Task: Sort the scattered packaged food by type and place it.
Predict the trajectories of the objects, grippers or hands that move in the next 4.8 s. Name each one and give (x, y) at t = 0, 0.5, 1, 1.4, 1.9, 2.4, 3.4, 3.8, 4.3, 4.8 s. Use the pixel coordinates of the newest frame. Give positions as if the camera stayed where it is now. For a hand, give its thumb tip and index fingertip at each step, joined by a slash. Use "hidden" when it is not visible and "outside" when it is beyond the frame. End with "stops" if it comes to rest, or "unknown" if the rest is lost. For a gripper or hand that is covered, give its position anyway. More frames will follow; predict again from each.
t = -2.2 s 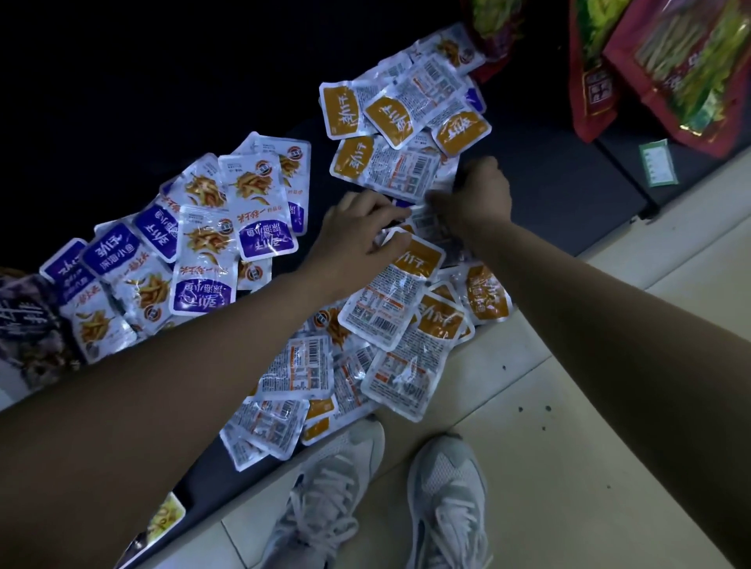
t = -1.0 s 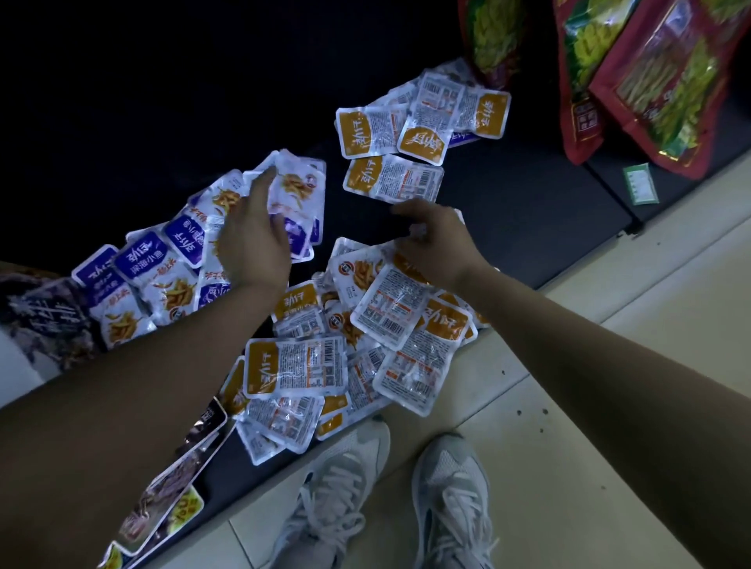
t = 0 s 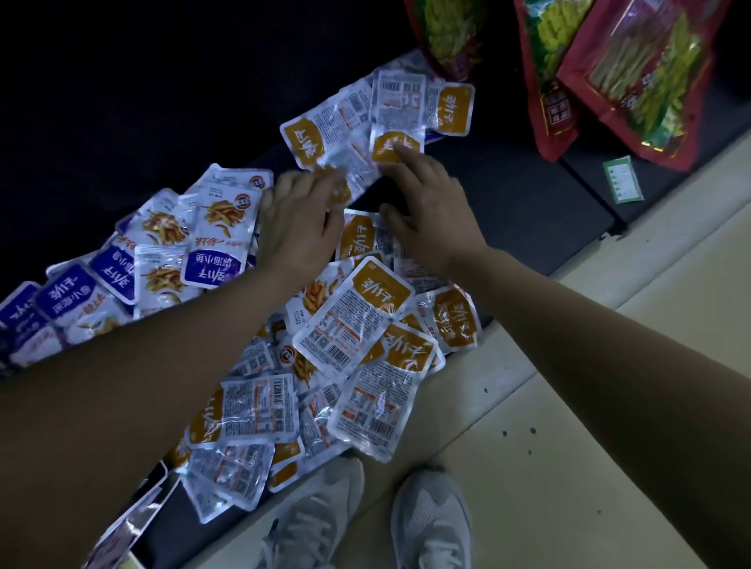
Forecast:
purple and white snack packet: (408, 65) (408, 65) (408, 65) (408, 65) (408, 65) (367, 93) (349, 110) (304, 166) (157, 265) (123, 240)
purple and white snack packet: (423, 131) (423, 131) (423, 131) (423, 131) (423, 131) (428, 128) (450, 129) (354, 170) (183, 263) (151, 255)
orange and white snack packet: (366, 233) (383, 237) (383, 237) (383, 237) (383, 237) (383, 237) (383, 237) hidden hidden hidden
orange and white snack packet: (325, 127) (343, 132) (385, 181) (407, 167) (407, 167) (407, 167) (407, 167) hidden hidden hidden
orange and white snack packet: (398, 115) (382, 186) (392, 215) (392, 215) (392, 215) (392, 215) (392, 215) hidden hidden hidden
orange and white snack packet: (444, 108) (444, 108) (425, 99) (426, 164) (423, 189) (418, 195) (418, 195) hidden hidden hidden
left hand: (338, 195)/(340, 165) (349, 189)/(346, 156) (366, 202)/(367, 205) (375, 193)/(373, 171) (373, 185)/(354, 159) (350, 161)/(330, 135) (333, 126)/(309, 114) (281, 153)/(297, 160) (171, 261)/(154, 247) (214, 278)/(193, 226)
right hand: (384, 203)/(386, 166) (406, 186)/(406, 152) (411, 175)/(423, 131) (452, 174)/(448, 161) (425, 164)/(424, 144) (430, 162)/(423, 155) (451, 138)/(463, 132) (373, 172)/(389, 174) (299, 276)/(304, 243) (321, 270)/(312, 234)

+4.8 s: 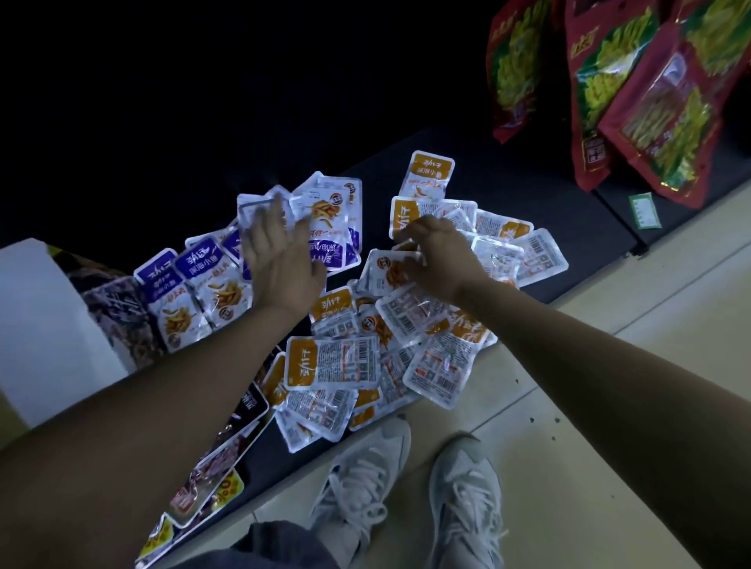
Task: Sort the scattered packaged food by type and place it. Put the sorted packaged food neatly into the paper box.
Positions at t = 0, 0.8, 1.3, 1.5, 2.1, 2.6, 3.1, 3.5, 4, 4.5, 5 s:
purple and white snack packet: (263, 221) (248, 239) (248, 239) (248, 239) (248, 239) hidden hidden hidden hidden hidden hidden
purple and white snack packet: (276, 235) (278, 245) (291, 258) stops
bunch of dark brown snack packets: hidden hidden hidden hidden (221, 390) (221, 390) (208, 422) (166, 445) (144, 437) (214, 393) (243, 390)
left hand: (317, 257)/(306, 216) (345, 263)/(348, 237) (321, 306)/(325, 290) (313, 337)/(312, 335) (204, 365)/(212, 340) (84, 547)/(92, 481) (42, 538)/(58, 506) (6, 559)/(17, 546) (9, 538)/outside (34, 516)/(61, 504) (81, 487)/(126, 486)
right hand: (404, 258)/(397, 230) (404, 232)/(413, 207) (378, 302)/(381, 255) (377, 342)/(378, 301) (239, 363)/(248, 319) (186, 500)/(178, 416) (147, 485)/(157, 440) (99, 534)/(102, 464) (83, 524)/(96, 450) (113, 476)/(180, 398) (176, 458)/(211, 430)

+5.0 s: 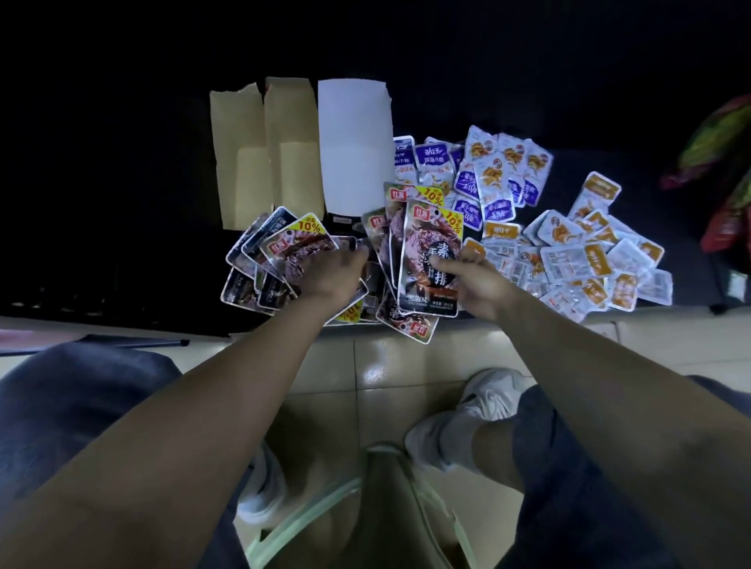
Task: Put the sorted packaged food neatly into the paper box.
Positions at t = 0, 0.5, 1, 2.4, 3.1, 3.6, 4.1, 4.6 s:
bunch of dark brown snack packets: (427, 253) (436, 238) (378, 266) (358, 184) (367, 209) (360, 211) stops
bunch of dark brown snack packets: hidden hidden hidden (333, 283) (333, 283) (332, 271) (331, 268) (327, 267)
left hand: (364, 244)/(361, 264) (325, 258)/(330, 244) (368, 252)/(357, 243) (337, 194)/(326, 177) (345, 218)/(336, 183) (332, 279)/(329, 249) (308, 273)/(253, 249) (307, 270)/(270, 252)
right hand: (422, 258)/(448, 254) (432, 241)/(443, 232) (376, 262)/(391, 242) (371, 199)/(385, 175) (386, 216)/(375, 190) (383, 298)/(398, 253) (402, 247)/(407, 252) (383, 280)/(382, 232)

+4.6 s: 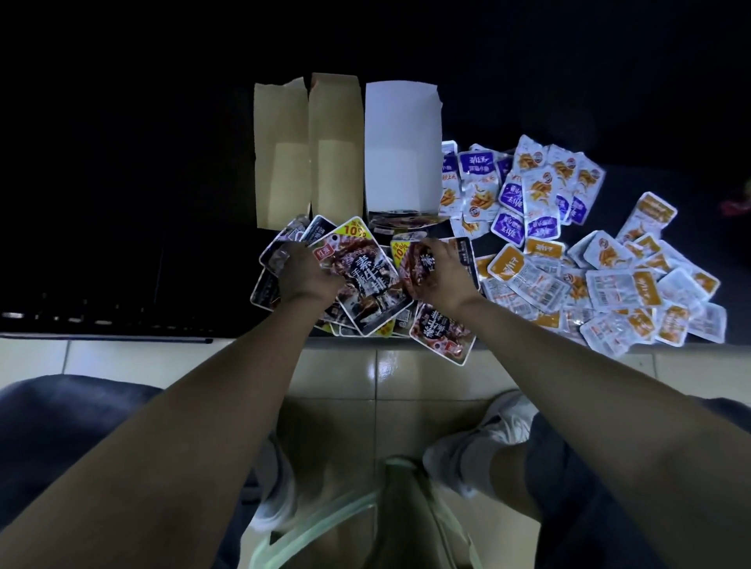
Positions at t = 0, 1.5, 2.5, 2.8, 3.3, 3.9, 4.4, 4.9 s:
bunch of dark brown snack packets: (361, 276) (328, 291) (399, 307) (392, 284) (463, 106) (420, 163) (410, 200) (411, 205)
left hand: (340, 277)/(303, 255) (311, 286)/(289, 275) (397, 266)/(385, 239) (407, 290)/(386, 246) (403, 153)/(382, 101) (396, 199)/(370, 141) (390, 204)/(365, 150) (384, 208)/(382, 193)
right hand: (418, 293)/(421, 242) (376, 290)/(395, 271) (411, 255)/(419, 251) (419, 265)/(442, 228) (461, 140)/(470, 130) (425, 183)/(431, 159) (436, 199)/(430, 173) (447, 199)/(441, 188)

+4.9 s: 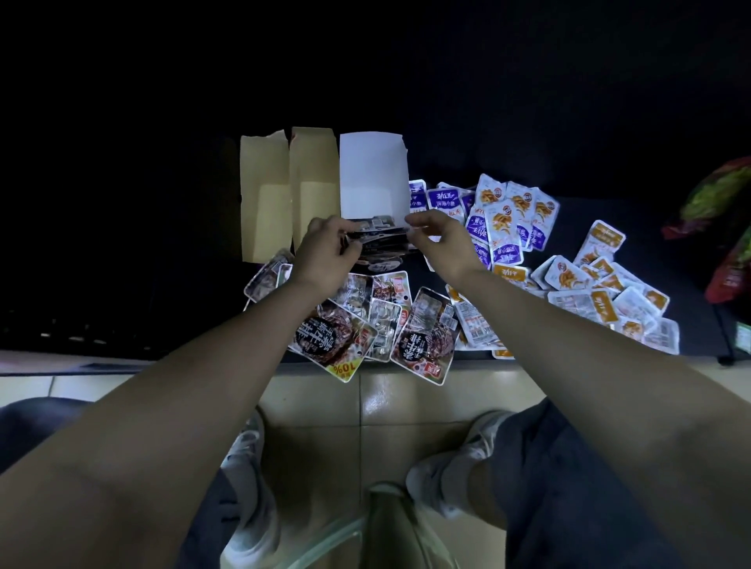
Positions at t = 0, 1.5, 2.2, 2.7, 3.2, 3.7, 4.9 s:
bunch of dark brown snack packets: (330, 338) (343, 322) (395, 308) (384, 320) (425, 157) (379, 214) (376, 223)
left hand: (357, 241)/(355, 228) (329, 314)/(319, 300) (327, 313)/(350, 264) (376, 318)/(359, 276) (349, 231)/(342, 195) (355, 242)/(340, 186) (344, 335)/(348, 305)
right hand: (413, 231)/(407, 221) (411, 384)/(434, 335) (468, 277)/(476, 259) (417, 292)/(436, 268) (429, 180)/(433, 169) (395, 217)/(398, 208) (412, 306)/(417, 301)

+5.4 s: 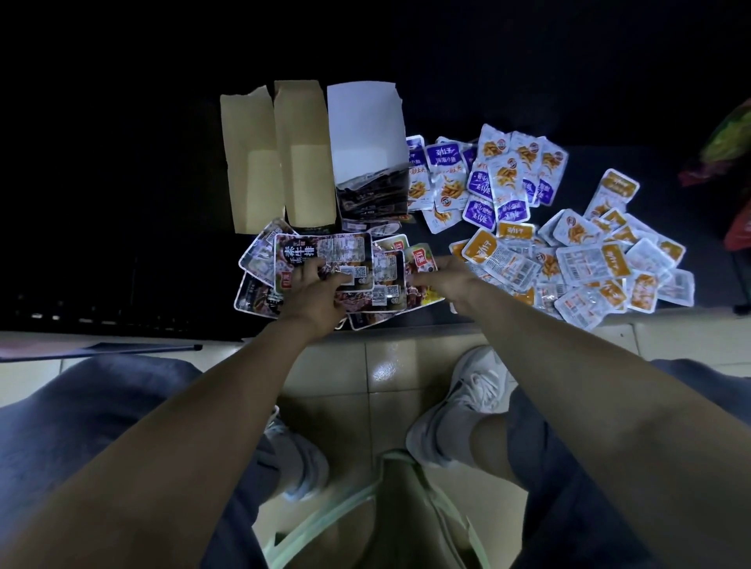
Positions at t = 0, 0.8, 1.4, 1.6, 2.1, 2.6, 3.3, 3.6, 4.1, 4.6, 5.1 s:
bunch of dark brown snack packets: (397, 284) (355, 286) (341, 279) (348, 281) (370, 284) (389, 291) (391, 247) (434, 87) (377, 166) (375, 175) (371, 175)
left hand: (338, 302)/(347, 274) (340, 281)/(341, 274) (319, 279)/(316, 274) (332, 279)/(326, 253) (355, 286)/(363, 247) (395, 276)/(386, 272) (386, 271)/(379, 241) (354, 192)/(331, 160) (353, 195)/(329, 137) (362, 201)/(339, 165) (315, 275)/(294, 264)
right hand: (405, 278)/(412, 274) (422, 260)/(426, 259) (446, 248)/(448, 254) (502, 229)/(498, 234) (469, 264)/(456, 250) (423, 265)/(420, 274) (410, 253)/(413, 240) (444, 129)/(447, 107) (401, 167)/(394, 158) (396, 182)/(408, 153) (387, 269)/(415, 264)

